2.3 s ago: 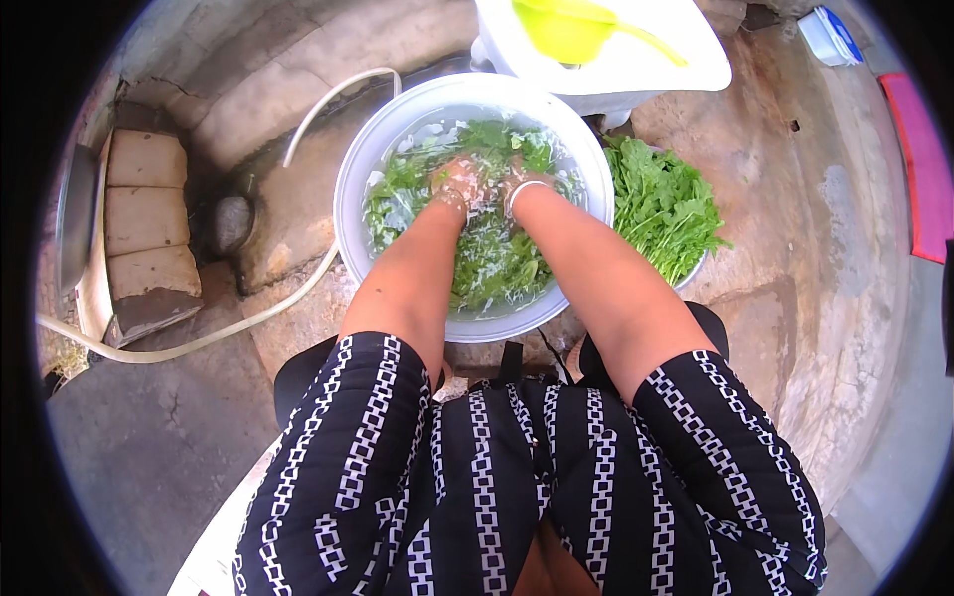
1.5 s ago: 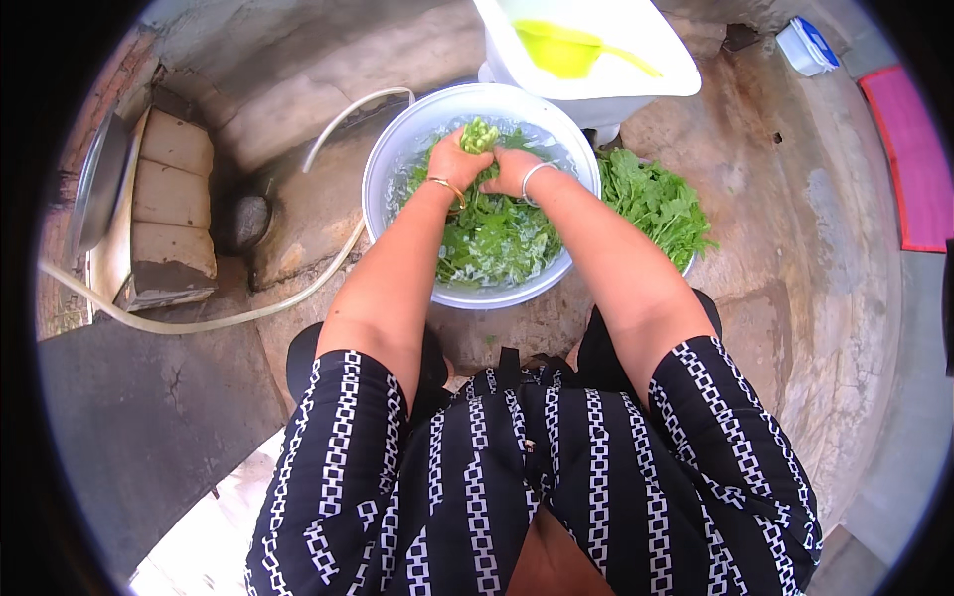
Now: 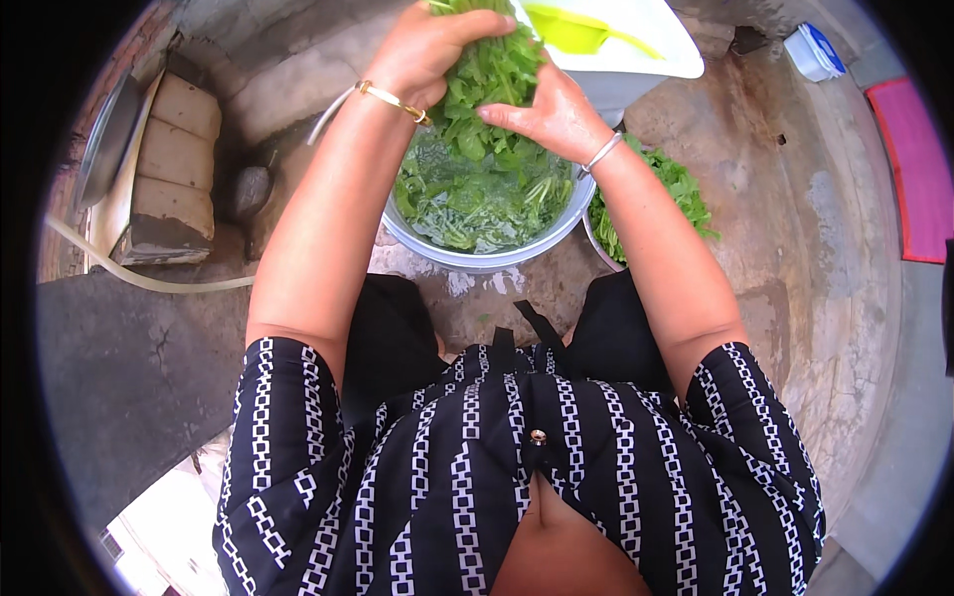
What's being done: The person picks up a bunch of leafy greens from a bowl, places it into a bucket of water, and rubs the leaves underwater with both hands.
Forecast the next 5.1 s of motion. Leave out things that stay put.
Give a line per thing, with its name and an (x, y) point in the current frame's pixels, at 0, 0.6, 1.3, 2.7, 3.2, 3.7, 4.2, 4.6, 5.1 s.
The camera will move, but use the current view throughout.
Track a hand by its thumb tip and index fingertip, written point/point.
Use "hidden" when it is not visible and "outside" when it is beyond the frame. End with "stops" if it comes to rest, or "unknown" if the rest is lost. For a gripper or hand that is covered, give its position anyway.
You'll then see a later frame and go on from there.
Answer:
large bunch of leafy greens: (486, 77) (487, 60) (501, 27) (508, 96) (617, 117) (698, 201) (650, 209) (664, 208) (643, 198)
left hand: (511, 21)/(513, 6) (485, 34)/(485, 20) (473, 11)/outside (552, 188)/(591, 172) (614, 190)/(655, 174) (689, 231)/(705, 244) (614, 246)/(630, 254) (640, 213)/(666, 218) (492, 124)/(493, 113)
right hand: (481, 117)/(510, 46) (467, 125)/(502, 55) (466, 105)/(520, 20) (559, 61)/(511, 68) (587, 96)/(568, 103) (712, 183)/(695, 187) (635, 200)/(640, 179) (653, 187)/(659, 158) (527, 115)/(526, 102)

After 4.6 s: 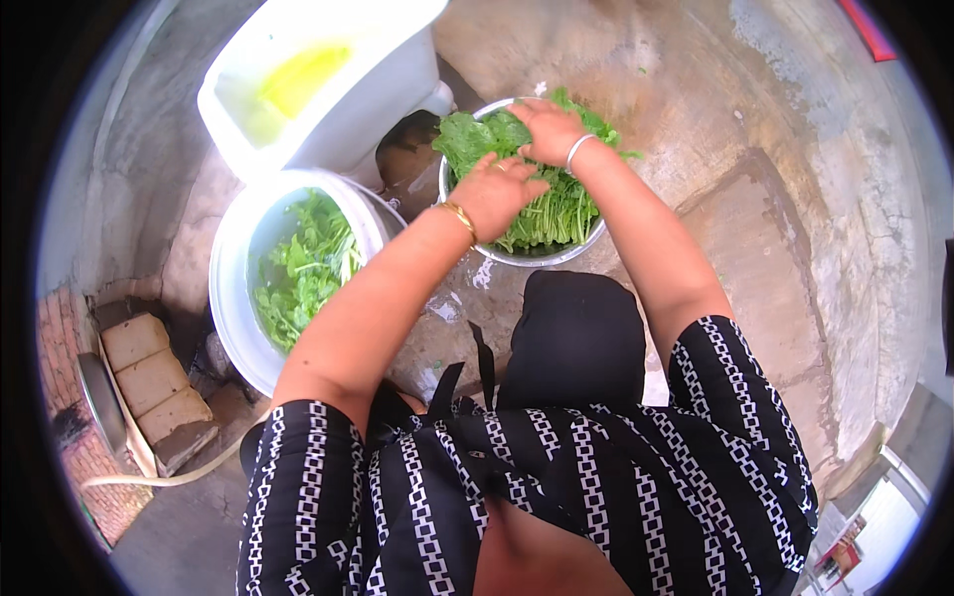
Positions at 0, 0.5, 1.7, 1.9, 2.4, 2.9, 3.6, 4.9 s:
large bunch of leafy greens: (534, 176) (471, 188) stops
small bunch of leafy greens: hidden (309, 336) (309, 336) (309, 336) (309, 336) (309, 336) (332, 324) (278, 293)
left hand: (502, 204)/(541, 187) (252, 295)/(251, 276) (257, 286)/(263, 269) (281, 308)/(282, 288) (153, 530)/(136, 533) (234, 588)/outside (328, 347)/(344, 327) (286, 276)/(272, 264)
right hand: (520, 150)/(510, 110) (266, 262)/(268, 236) (266, 274)/(263, 254) (294, 266)/(289, 243) unknown

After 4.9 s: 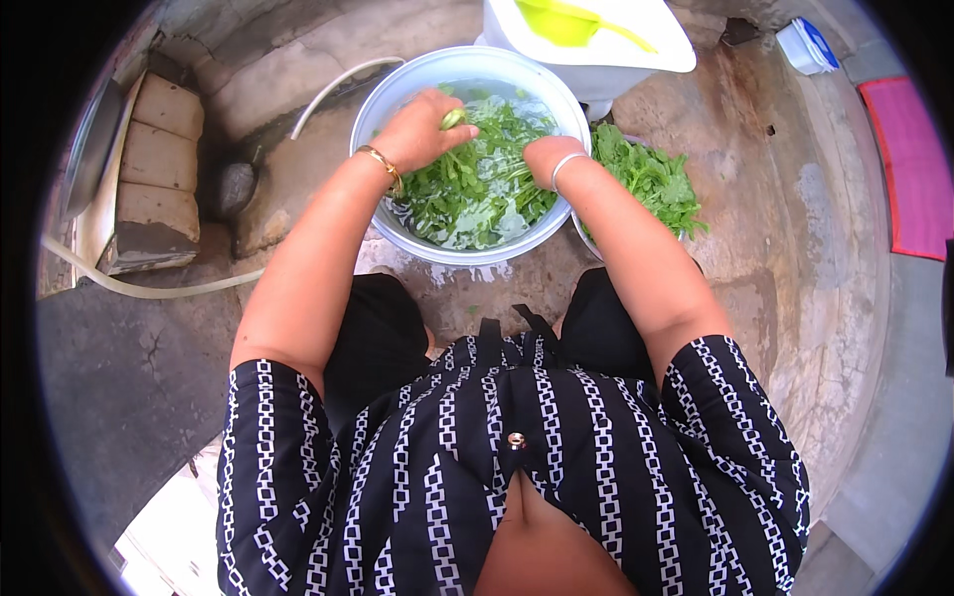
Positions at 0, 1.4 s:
small bunch of leafy greens: (450, 146) (473, 152)
left hand: (479, 138)/(460, 121) (477, 169)/(479, 135)
right hand: (544, 172)/(540, 166) (489, 164)/(488, 158)

